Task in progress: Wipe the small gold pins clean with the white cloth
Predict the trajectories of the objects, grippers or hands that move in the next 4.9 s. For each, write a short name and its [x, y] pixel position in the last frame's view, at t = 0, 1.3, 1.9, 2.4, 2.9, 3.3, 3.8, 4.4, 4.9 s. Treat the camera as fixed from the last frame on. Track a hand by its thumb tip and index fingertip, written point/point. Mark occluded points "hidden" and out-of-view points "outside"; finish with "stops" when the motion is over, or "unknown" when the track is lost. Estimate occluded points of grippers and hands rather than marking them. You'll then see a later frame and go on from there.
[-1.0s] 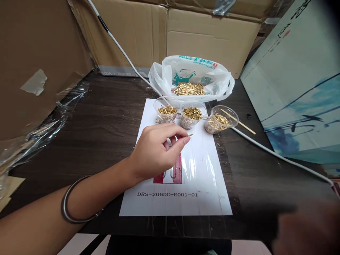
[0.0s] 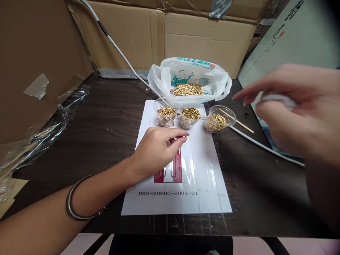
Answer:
white cloth: [277, 101] [214, 143] [208, 140] [208, 141] [206, 145] [207, 143] [209, 141] [208, 141] [206, 142]
small gold pin: [188, 137] [182, 144] [186, 140] [186, 137] [186, 140] [187, 141] [184, 142] stops
left hand: [185, 139]/[189, 137] [179, 143]/[182, 146] [185, 143]/[189, 143] [184, 138]/[184, 140] [185, 140]/[185, 142] [185, 143]/[186, 145] [183, 142]/[183, 145] [182, 146]/[186, 146] [182, 146]/[185, 147]
right hand: [258, 108]/[237, 105] [193, 139]/[192, 141] [188, 138]/[187, 140] [189, 139]/[186, 138] [187, 144]/[187, 142] [192, 139]/[192, 142] [187, 141]/[188, 142] stops

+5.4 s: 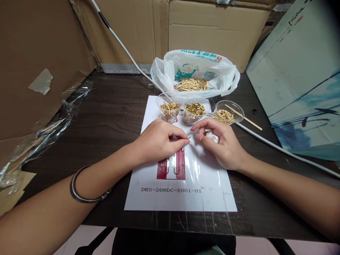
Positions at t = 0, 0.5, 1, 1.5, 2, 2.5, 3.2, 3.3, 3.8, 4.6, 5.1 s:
white cloth: [211, 137] [205, 135] [206, 129] [212, 129] [219, 129] [214, 131] [200, 135] [197, 134] [198, 134] [198, 136] [199, 139]
right hand: [197, 137]/[193, 133] [194, 141]/[195, 132] [201, 134]/[193, 125] [215, 122]/[202, 131] [210, 131]/[208, 129] [210, 135]/[204, 135] [196, 136]/[198, 131] [198, 134]/[197, 134] [198, 134]/[195, 135] [195, 138]/[195, 140] [192, 142]/[192, 139]

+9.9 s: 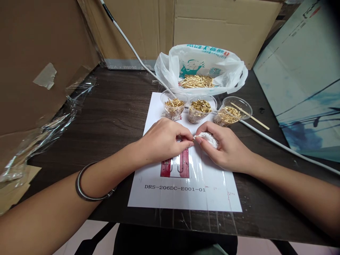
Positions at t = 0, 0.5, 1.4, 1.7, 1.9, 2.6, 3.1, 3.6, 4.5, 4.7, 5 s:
left hand: [191, 143]/[193, 144] [192, 143]/[193, 145] [195, 141]/[194, 145] [193, 143]/[192, 144] [191, 144]/[192, 145] [191, 145]/[191, 147] [190, 144]/[188, 149] [191, 145]/[190, 148] [189, 145]/[191, 147] [188, 145]/[192, 146] [185, 139]/[192, 144]

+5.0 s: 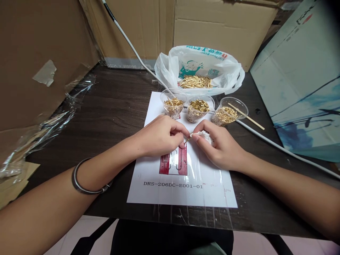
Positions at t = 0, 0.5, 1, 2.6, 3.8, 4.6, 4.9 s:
white cloth: [203, 137] [208, 133] [212, 139] hidden hidden [219, 97] [217, 94]
small gold pin: [188, 139] [190, 138] [191, 133] hidden hidden hidden hidden
small gold pin: hidden hidden hidden hidden hidden [194, 117] [194, 125]
left hand: [183, 137]/[190, 143] [189, 142]/[186, 145] [195, 135]/[190, 142] [196, 147]/[185, 152] [195, 135]/[182, 146] [195, 122]/[197, 123] [196, 128]/[193, 133]
right hand: [194, 138]/[195, 138] [202, 134]/[195, 134] [196, 139]/[191, 132] unknown

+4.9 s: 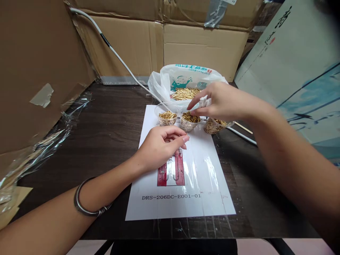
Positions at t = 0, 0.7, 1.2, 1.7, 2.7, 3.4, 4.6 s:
white cloth: [205, 108] [202, 103] [208, 142] [209, 135] [212, 136] [209, 136] [206, 138]
small gold pin: hidden [185, 113] [187, 135] [189, 131] [186, 133] [189, 135] hidden
left hand: [190, 139]/[187, 143] [178, 144]/[173, 158] [183, 143]/[169, 154] [188, 140]/[190, 146] [186, 140]/[186, 134] [188, 140]/[189, 137] [186, 142]/[187, 141]
right hand: [194, 114]/[193, 110] [188, 112]/[192, 113] [189, 138]/[193, 143] [191, 134]/[192, 137] [193, 132]/[191, 134] [192, 132]/[192, 137] [189, 136]/[189, 141]

